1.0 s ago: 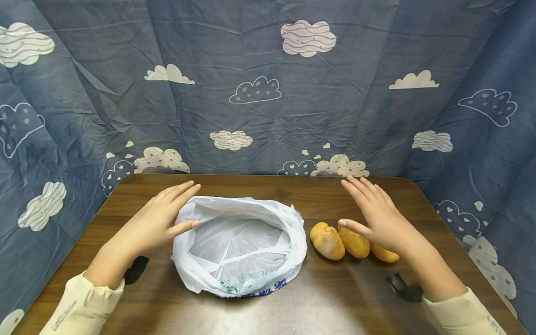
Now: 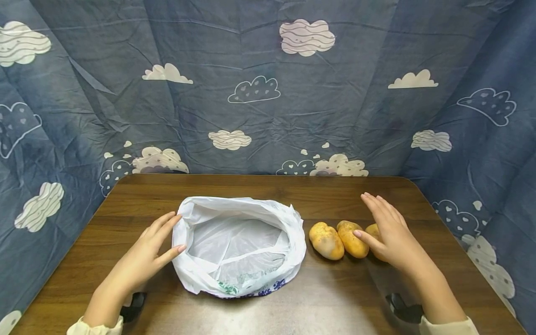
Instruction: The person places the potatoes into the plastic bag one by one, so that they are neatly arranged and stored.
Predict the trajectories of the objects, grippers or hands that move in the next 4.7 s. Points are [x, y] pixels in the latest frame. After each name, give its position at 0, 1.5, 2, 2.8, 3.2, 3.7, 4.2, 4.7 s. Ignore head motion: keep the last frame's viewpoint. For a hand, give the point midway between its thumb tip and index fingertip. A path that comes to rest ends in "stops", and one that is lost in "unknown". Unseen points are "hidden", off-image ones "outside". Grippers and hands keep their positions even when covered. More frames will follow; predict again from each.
yellow potato: [379, 239] [379, 239] [381, 242] [385, 236] [388, 231] [385, 227] [374, 222] [341, 217]
right hand: [363, 213] [390, 233] [388, 236] [394, 231] [398, 227] [396, 224] [386, 222] [356, 219]

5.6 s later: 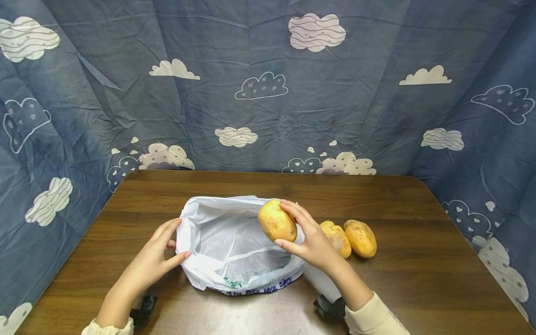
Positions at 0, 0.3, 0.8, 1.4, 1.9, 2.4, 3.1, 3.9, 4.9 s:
yellow potato: [277, 222] [256, 230] [235, 237] [223, 242] [217, 249] stops
right hand: [286, 223] [263, 230] [242, 234] [228, 239] [223, 244] [225, 240] [237, 232] [277, 222] [325, 219]

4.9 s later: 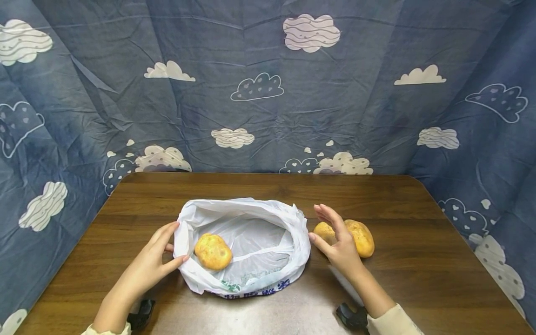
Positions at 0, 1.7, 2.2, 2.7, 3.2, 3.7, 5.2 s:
yellow potato: [359, 238] [357, 238] [359, 237] [359, 232] [348, 227] [327, 225] [247, 236]
right hand: [322, 220] [364, 232] [366, 231] [368, 227] [356, 222] [336, 221] [255, 234]

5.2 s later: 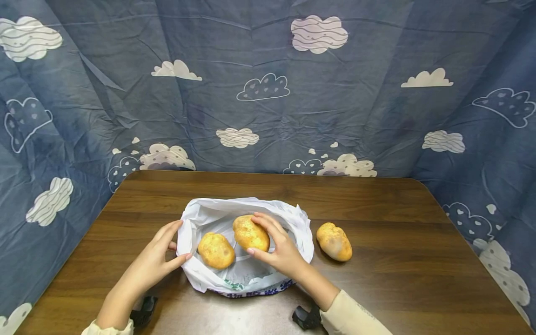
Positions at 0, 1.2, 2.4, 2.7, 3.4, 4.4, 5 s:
yellow potato: [251, 235] [244, 242] stops
right hand: [259, 234] [248, 236] [252, 234] [256, 232] [280, 225] [325, 221] [343, 227]

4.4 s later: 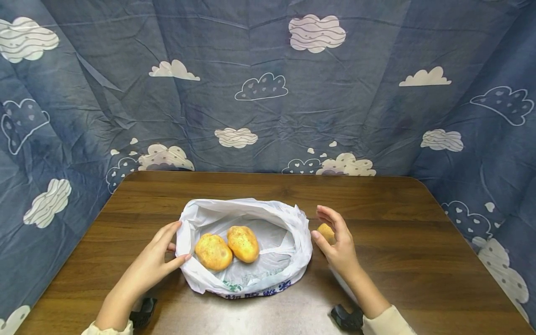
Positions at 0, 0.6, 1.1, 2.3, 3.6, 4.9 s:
yellow potato with gray patch: [329, 236] [329, 236] [333, 241] [336, 235] [302, 229] [270, 236]
right hand: [324, 220] [342, 226] [341, 232] [344, 230] [311, 229] [276, 233]

